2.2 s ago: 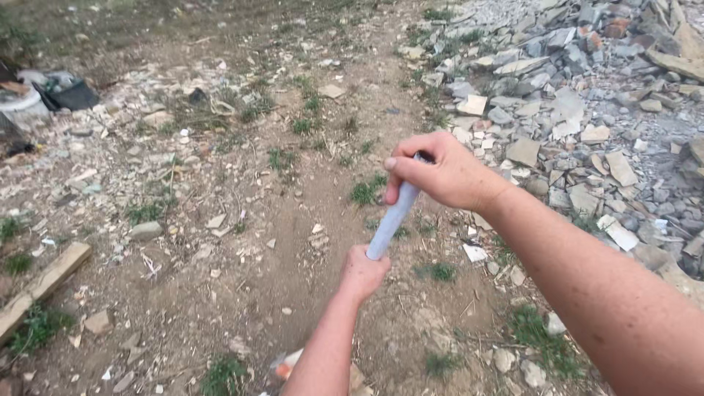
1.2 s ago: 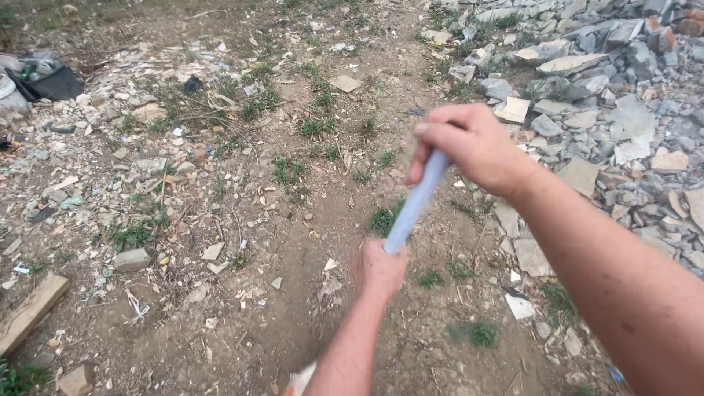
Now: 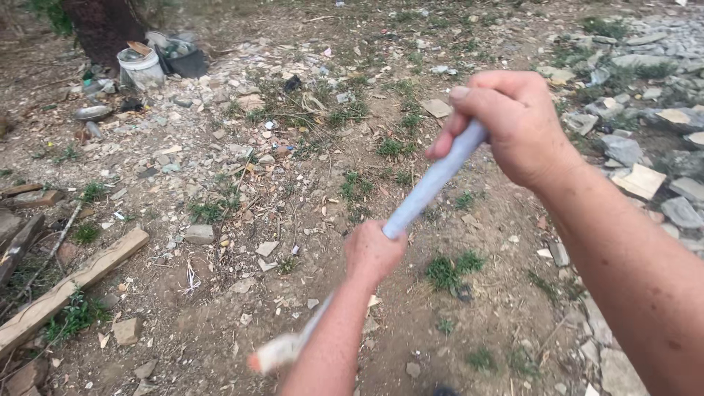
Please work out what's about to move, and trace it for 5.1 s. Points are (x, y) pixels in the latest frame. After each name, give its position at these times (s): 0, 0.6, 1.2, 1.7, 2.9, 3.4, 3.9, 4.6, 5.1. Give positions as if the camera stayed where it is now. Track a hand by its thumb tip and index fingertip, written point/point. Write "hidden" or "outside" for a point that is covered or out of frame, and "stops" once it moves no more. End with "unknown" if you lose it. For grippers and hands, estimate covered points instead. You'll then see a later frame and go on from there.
broom with gray handle and orange head: (397, 224) (373, 187) (354, 95) (352, 91) (385, 133) (415, 168) (345, 244) (236, 315) (316, 286)
left hand: (400, 235)/(394, 236) (373, 201)/(370, 203) (363, 116)/(359, 117) (364, 113)/(362, 119) (395, 153)/(391, 155) (412, 191)/(405, 191) (360, 254)/(355, 252) (268, 306)/(265, 298) (343, 282)/(332, 274)
right hand: (452, 97)/(454, 129) (394, 135)/(398, 150) (364, 23)/(372, 42) (349, 12)/(358, 30) (394, 79)/(404, 93) (457, 49)/(464, 72) (334, 195)/(348, 212) (189, 293)/(211, 309) (291, 114)/(308, 151)

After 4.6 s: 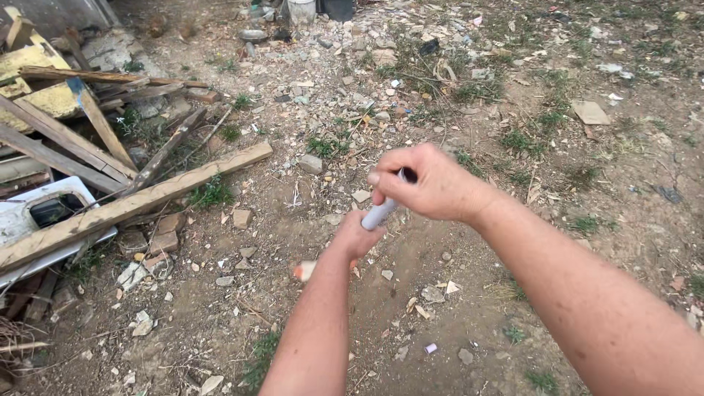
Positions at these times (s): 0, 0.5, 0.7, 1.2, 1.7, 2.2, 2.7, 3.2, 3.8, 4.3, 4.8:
broom with gray handle and orange head: (373, 220) (467, 210) (431, 206) (501, 289) (559, 374) (636, 375) outside outside outside outside outside
left hand: (385, 230)/(381, 224) (474, 225)/(460, 219) (446, 219)/(439, 212) (495, 296)/(484, 288) (540, 364)/(535, 351) (600, 349)/(588, 336) outside outside outside outside outside
right hand: (377, 175)/(385, 194) (558, 31)/(557, 67) (468, 120)/(471, 145) (644, 163)/(631, 200) outside/(693, 375) outside outside unknown

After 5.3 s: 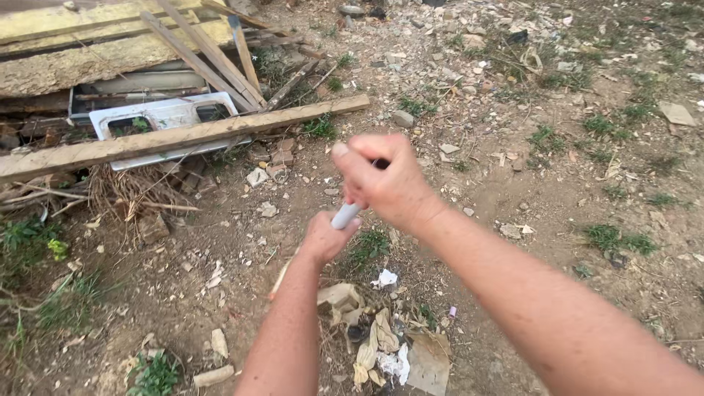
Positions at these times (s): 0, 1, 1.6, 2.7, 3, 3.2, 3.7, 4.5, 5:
broom with gray handle and orange head: (343, 218) (329, 275) (302, 256) (190, 369) (244, 374) (280, 388) outside outside outside
left hand: (358, 224)/(351, 226) (351, 275)/(338, 264) (352, 258)/(341, 256) (255, 370)/(257, 331) (309, 363)/(306, 349) (359, 355)/(354, 343) (326, 394)/(330, 370) outside outside
right hand: (341, 151)/(358, 186) (294, 219)/(330, 255) (256, 14)/(322, 134) (84, 295)/(121, 356) (100, 320)/(155, 384) (58, 366)/outside outside outside unknown

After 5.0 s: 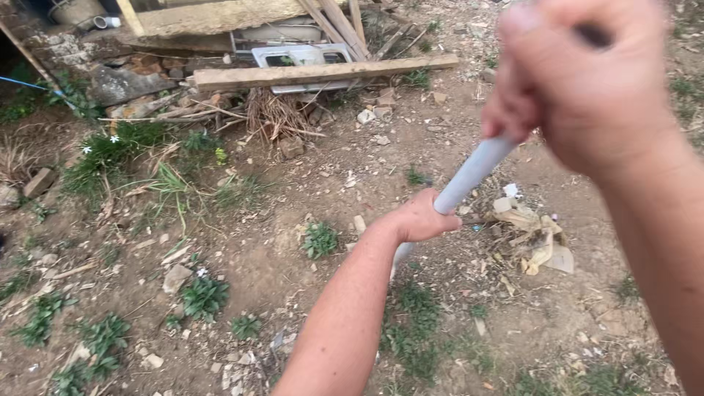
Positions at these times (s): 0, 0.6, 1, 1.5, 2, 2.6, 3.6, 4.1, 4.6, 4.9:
broom with gray handle and orange head: (449, 200) (300, 229) (339, 205) (349, 227) (300, 221) (373, 300) outside outside outside outside
left hand: (457, 227)/(442, 213) (322, 257)/(318, 246) (379, 227)/(374, 220) (385, 245)/(383, 236) (322, 247)/(325, 224) (406, 286)/(398, 265) (399, 346)/(383, 320) outside/(321, 395) (366, 360)/(358, 335) outside/(297, 372)
right hand: (507, 30)/(520, 88) (272, 126)/(295, 157) (284, 61)/(307, 110) (300, 126)/(321, 166) (295, 70)/(318, 117) (325, 264)/(373, 309) unknown

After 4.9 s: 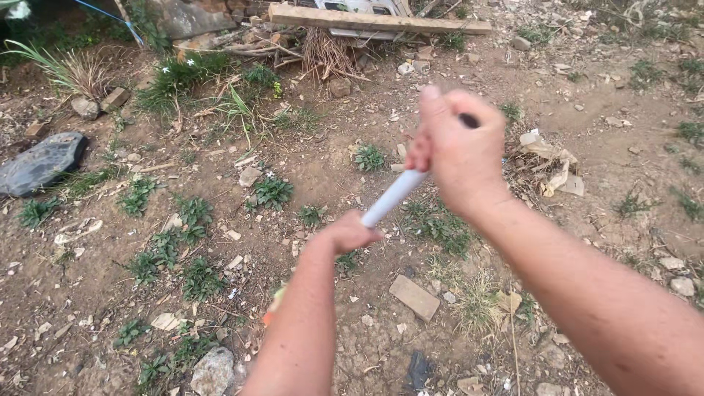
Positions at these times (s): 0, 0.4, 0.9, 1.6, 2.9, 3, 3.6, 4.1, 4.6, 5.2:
broom with gray handle and orange head: (374, 216) (446, 194) (411, 236) (352, 198) (230, 258) (255, 248) (551, 123) (592, 45) (622, 9) outside
beige dustpan: hidden hidden outside hidden outside outside (383, 303) (432, 183) (460, 156) (503, 153)
left hand: (381, 235)/(368, 225) (467, 200)/(456, 200) (431, 246)/(419, 242) (373, 203)/(362, 199) (222, 378)/(215, 370) (238, 343)/(232, 337) (345, 225)/(333, 220) (398, 138)/(389, 140) (455, 121)/(443, 126) (490, 135)/(472, 140)
right hand: (428, 82)/(428, 126) (476, 3)/(505, 75) (438, 66)/(478, 126) (304, 136)/(333, 161) (112, 197)/(161, 218) (159, 181)/(201, 205) (530, 6)/(556, 42) outside outside outside

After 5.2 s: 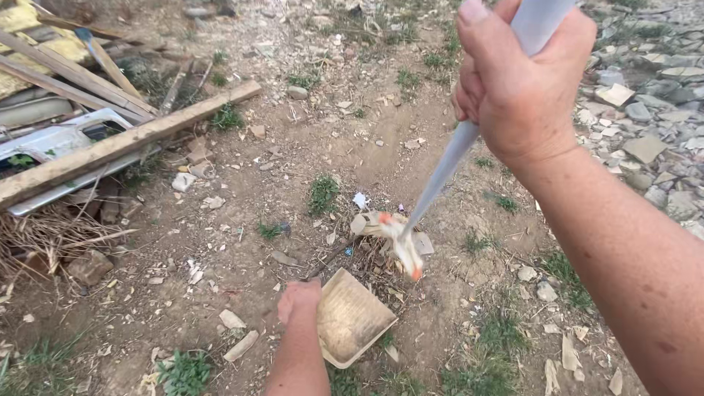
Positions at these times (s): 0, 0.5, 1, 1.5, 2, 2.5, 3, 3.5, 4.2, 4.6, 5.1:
broom with gray handle and orange head: (452, 156) (400, 146) (408, 129) (407, 108) (430, 143) (468, 175) (510, 168) (514, 177) (469, 227) (454, 218) (412, 208)
beige dustpan: (352, 317) (354, 276) (344, 314) (354, 301) (345, 285) stops
crumpled white paper: (360, 200) (343, 229) (324, 261) (334, 245) (343, 229) stops
crumpled beige plastic litter: (380, 229) (380, 229) (373, 259) (374, 229) (388, 227) (401, 224) (432, 278) (436, 343) (443, 373) stops
flat brown cardboard piece: (422, 243) (422, 243) (422, 243) (422, 243) (424, 258) (426, 275) (428, 295) hidden hidden hidden hidden
left hand: (315, 279)/(300, 291) (327, 279)/(312, 291) (321, 301)/(307, 314) (344, 311)/(330, 316) (443, 162)/(432, 168) (480, 195)/(472, 198) (508, 189)/(496, 196) (504, 193)/(488, 197) (473, 235)/(466, 227) (462, 228)/(450, 232) (431, 217)/(423, 219)
right hand: (472, 18)/(484, 61) (407, 123)/(414, 146) (447, 29)/(451, 75) (460, 33)/(465, 76) (495, 10)/(496, 60) (484, 121)/(487, 147) (579, 53)/(580, 100) (683, 19)/(684, 74) (483, 180)/(492, 201) (512, 114)/(524, 161) (414, 166)/(426, 188)

